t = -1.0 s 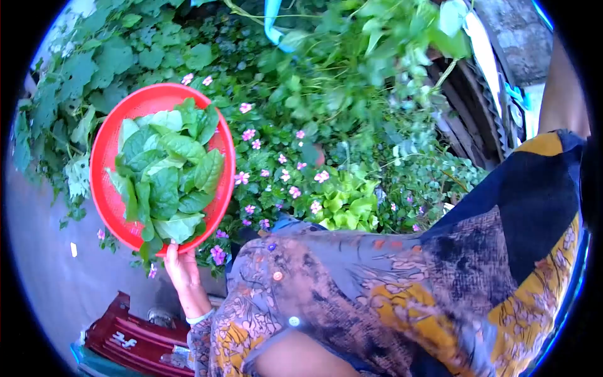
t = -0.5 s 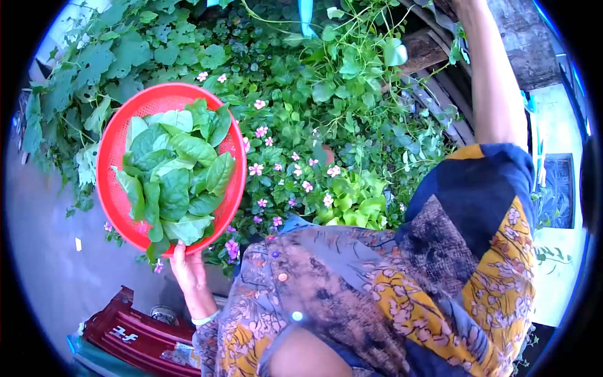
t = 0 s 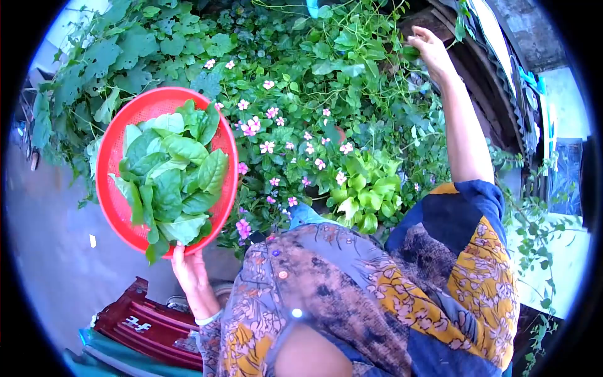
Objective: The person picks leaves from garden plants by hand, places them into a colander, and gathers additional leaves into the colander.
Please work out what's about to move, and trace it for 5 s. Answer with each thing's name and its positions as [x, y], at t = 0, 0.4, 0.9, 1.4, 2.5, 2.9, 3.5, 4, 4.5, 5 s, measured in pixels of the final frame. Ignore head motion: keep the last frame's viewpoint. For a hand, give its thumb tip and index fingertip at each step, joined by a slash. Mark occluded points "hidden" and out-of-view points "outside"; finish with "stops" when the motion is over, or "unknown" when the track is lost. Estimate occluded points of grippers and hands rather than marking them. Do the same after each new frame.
red plastic colander with green leaves: [168, 172] [166, 173] [168, 171] [169, 169] [175, 162] [175, 162] [185, 149] [200, 138] stops
right hand: [410, 35]/[412, 25] outside unknown

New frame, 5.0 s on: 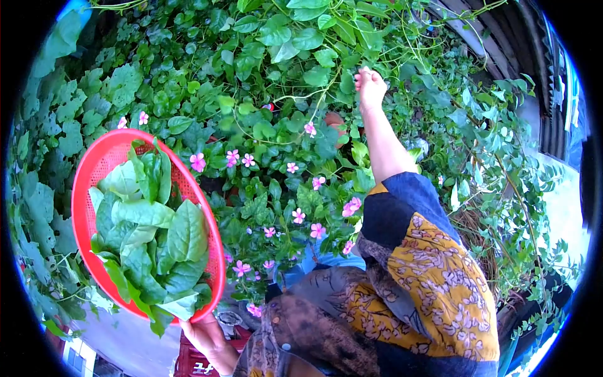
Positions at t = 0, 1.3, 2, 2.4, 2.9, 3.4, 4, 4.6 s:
red plastic colander with green leaves: [149, 226] [154, 225] [147, 248] [153, 252] [158, 248] [151, 246] [145, 257] [146, 261]
leafy vine sprig: [352, 77] [353, 88] [292, 295] [343, 166] [384, 170] [438, 152] hidden hidden
left hand: [179, 315]/[174, 295] [183, 312]/[178, 292] [191, 329]/[182, 310] [197, 334]/[187, 316] [198, 329]/[199, 322] [196, 330]/[184, 311] [185, 335]/[178, 316] [183, 332]/[178, 316]
right hand: [363, 68]/[359, 72] [361, 109]/[368, 122] [299, 303]/[313, 291] [378, 167]/[380, 168] [414, 166]/[414, 177] [460, 156]/[460, 158] [372, 137]/[372, 132] [341, 57]/[329, 53]

